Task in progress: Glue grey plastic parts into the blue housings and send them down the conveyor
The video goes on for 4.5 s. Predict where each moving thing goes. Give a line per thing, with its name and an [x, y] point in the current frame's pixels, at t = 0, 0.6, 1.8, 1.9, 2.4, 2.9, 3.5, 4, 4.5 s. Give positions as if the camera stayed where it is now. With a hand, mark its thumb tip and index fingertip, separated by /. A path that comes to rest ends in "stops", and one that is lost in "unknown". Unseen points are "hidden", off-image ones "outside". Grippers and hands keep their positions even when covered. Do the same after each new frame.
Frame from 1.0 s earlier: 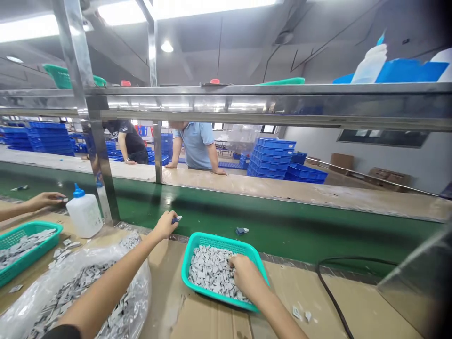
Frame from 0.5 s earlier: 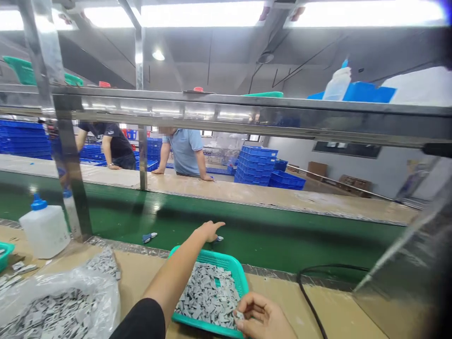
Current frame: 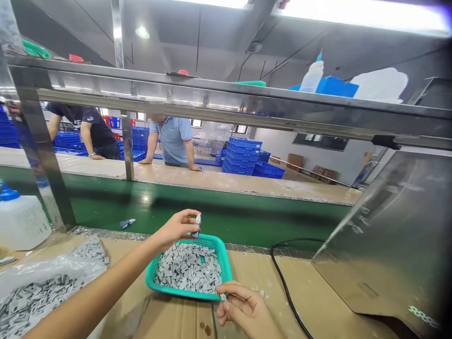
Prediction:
blue housing with grey tip: [196, 226] [119, 335] [108, 337] [110, 338] outside outside outside [85, 310] [147, 228]
small grey plastic part: [223, 297] outside outside outside outside outside outside hidden hidden
left hand: [199, 225]/[200, 215] [128, 325]/[140, 301] [126, 327]/[137, 308] [128, 332]/[139, 309] outside/[136, 336] outside outside [98, 301]/[112, 286] [153, 231]/[154, 225]
right hand: [221, 297]/[215, 291] outside outside outside outside outside outside outside/[166, 323] [197, 268]/[197, 267]

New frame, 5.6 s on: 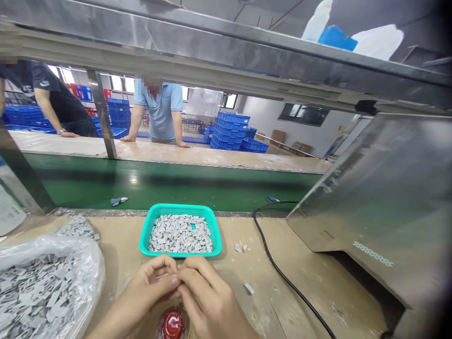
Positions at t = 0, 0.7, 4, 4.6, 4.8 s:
blue housing with grey tip: [273, 200] [273, 200] [116, 281] [121, 241] [126, 242]
small grey plastic part: hidden [178, 316] hidden [180, 242] [175, 249]
left hand: [185, 277]/[176, 279] [115, 261]/[120, 258] [173, 263]/[167, 253] [171, 256]/[173, 243] [177, 265]/[173, 260]
right hand: [189, 283]/[172, 282] [191, 312]/[179, 318] unknown

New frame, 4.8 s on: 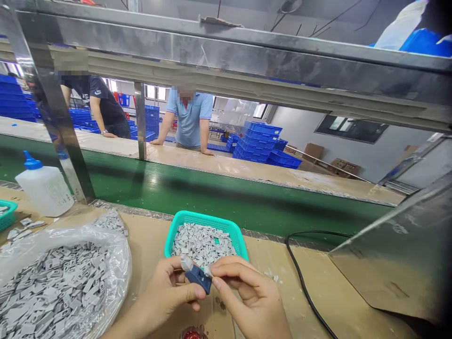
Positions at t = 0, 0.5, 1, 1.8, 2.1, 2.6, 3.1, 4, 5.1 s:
blue housing with grey tip: [197, 274] [189, 270] [166, 241] [170, 200] [146, 192] stops
small grey plastic part: [208, 270] [195, 268] hidden hidden hidden hidden hidden hidden hidden
small grey plastic part: hidden hidden hidden hidden hidden hidden hidden [253, 277] [248, 332]
left hand: [209, 289]/[202, 280] [207, 282]/[199, 282] [166, 235]/[172, 229] [169, 205]/[170, 196] [185, 233]/[196, 225] [194, 237]/[198, 230] [194, 237]/[197, 229] [195, 239]/[198, 231] [277, 224]/[274, 220]
right hand: [215, 278]/[211, 278] [210, 289]/[193, 289] [225, 263]/[217, 250] unknown

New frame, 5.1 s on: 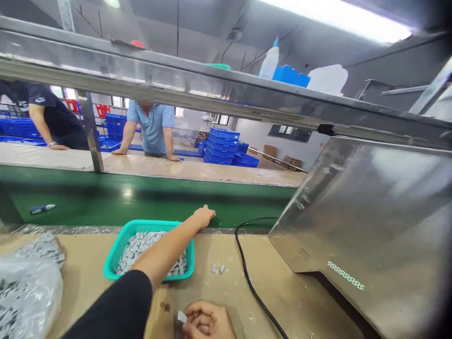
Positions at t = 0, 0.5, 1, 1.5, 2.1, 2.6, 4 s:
blue housing with grey tip: hidden [71, 284] [67, 303] [60, 309] [42, 331] outside [15, 309]
small grey plastic part: [182, 317] outside outside outside [128, 338] [100, 330] hidden
left hand: [220, 214]/[219, 211] [104, 287]/[107, 278] [97, 310]/[103, 297] [92, 314]/[96, 305] [89, 334]/[77, 324] outside [57, 294]/[92, 282]
right hand: [176, 326]/[180, 319] outside outside [136, 337]/outside [136, 335]/outside [100, 332]/[100, 325] [126, 315]/[118, 300]

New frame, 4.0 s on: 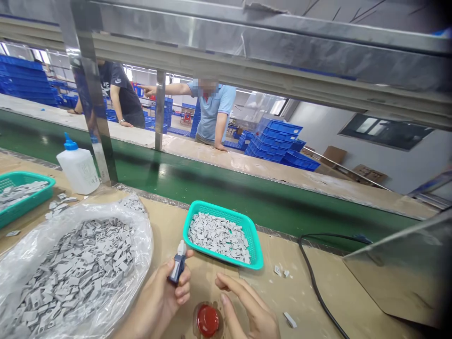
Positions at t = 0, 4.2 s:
blue housing with grey tip: [178, 264] [118, 191]
left hand: [175, 255]/[190, 252] [193, 267]/[199, 253]
right hand: [225, 294]/[216, 278] [276, 297]/[271, 285]

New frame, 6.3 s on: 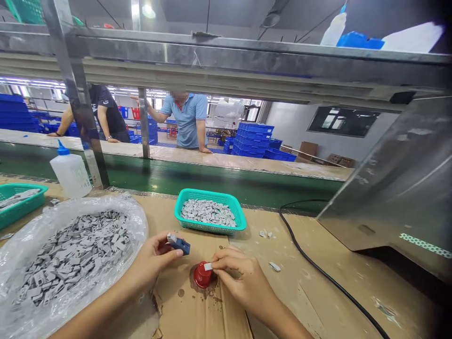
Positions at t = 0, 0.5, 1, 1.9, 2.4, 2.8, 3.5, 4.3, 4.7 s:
blue housing with grey tip: [179, 244] [182, 250] [190, 262] [173, 233] [173, 193] [177, 181] [148, 177] stops
small grey plastic part: hidden hidden hidden hidden hidden hidden [238, 211] [246, 224] [245, 224]
left hand: [185, 250]/[184, 244] [189, 259]/[184, 253] [200, 276]/[192, 271] [175, 229]/[182, 224] [177, 186]/[179, 190] [180, 180]/[179, 180] [194, 197]/[200, 190] [191, 197]/[197, 190] [191, 199]/[196, 191]
right hand: [216, 265]/[207, 271] [217, 260]/[209, 266] [210, 269]/[207, 268] [217, 241]/[200, 230] [208, 212]/[208, 212] [228, 216]/[223, 216] [239, 211]/[236, 209] [248, 224]/[245, 222] [246, 225]/[244, 227]

